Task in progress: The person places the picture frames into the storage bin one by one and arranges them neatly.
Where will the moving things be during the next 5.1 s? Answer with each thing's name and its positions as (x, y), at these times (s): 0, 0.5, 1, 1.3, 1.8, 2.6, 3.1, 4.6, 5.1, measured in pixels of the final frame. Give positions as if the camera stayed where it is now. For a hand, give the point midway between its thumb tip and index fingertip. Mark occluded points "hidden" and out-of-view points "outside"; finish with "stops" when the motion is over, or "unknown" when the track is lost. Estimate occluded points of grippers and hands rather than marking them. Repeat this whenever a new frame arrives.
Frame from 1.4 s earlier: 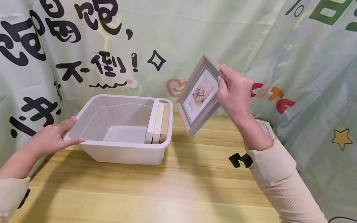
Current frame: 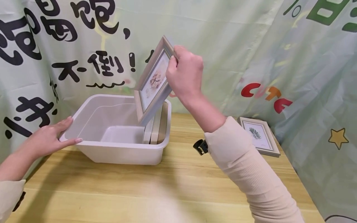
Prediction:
gray picture frame with flower print: (156, 81) (143, 93) (140, 107) (138, 114) (144, 118) (142, 122) stops
right hand: (180, 62) (158, 70) (149, 87) (147, 95) (144, 107) (140, 117) (139, 119) (173, 119) (185, 128)

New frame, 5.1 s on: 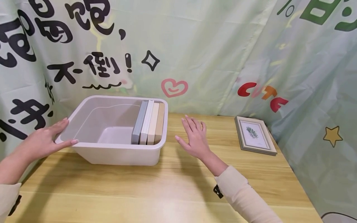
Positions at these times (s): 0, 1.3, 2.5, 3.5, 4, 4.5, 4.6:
right hand: (181, 128) (208, 144) (236, 149) (259, 152) stops

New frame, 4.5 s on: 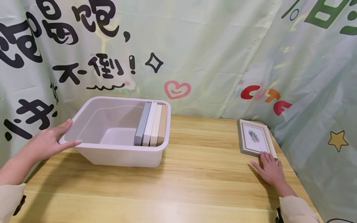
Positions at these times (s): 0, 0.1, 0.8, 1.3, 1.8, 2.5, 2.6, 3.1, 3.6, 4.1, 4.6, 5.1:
cream picture frame with leaf print: (255, 138) (255, 138) (250, 140) (246, 140) (243, 141) (237, 144) (236, 144) (232, 145) (228, 146) (224, 146) (222, 145) (220, 145)
right hand: (261, 157) (261, 158) (254, 160) (247, 161) (241, 161) (231, 164) (230, 164) (224, 164) (218, 164) (212, 163) (207, 159) (215, 153)

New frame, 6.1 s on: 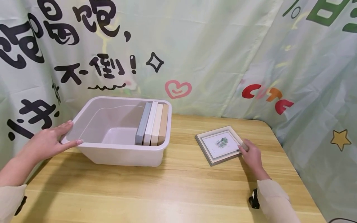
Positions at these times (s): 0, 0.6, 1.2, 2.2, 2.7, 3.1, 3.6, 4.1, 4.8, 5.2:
cream picture frame with leaf print: (220, 144) (221, 144) (221, 145) (221, 141) (215, 138) (212, 137) (208, 134) (205, 124) (201, 111) (196, 105)
right hand: (246, 143) (248, 144) (247, 149) (248, 135) (238, 126) (231, 123) (221, 116) (217, 108) (220, 96) (219, 86)

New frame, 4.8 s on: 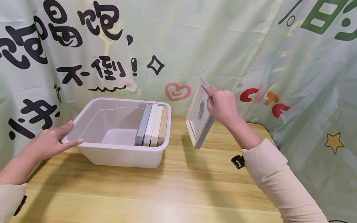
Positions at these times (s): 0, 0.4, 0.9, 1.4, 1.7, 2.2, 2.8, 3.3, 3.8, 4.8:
cream picture frame with leaf print: (200, 113) (195, 106) (189, 93) (172, 90) (157, 90) (144, 96) (140, 107) (135, 117) (134, 120) hidden
right hand: (219, 98) (218, 88) (215, 75) (193, 68) (178, 67) (164, 76) (148, 90) (137, 104) (132, 113) unknown

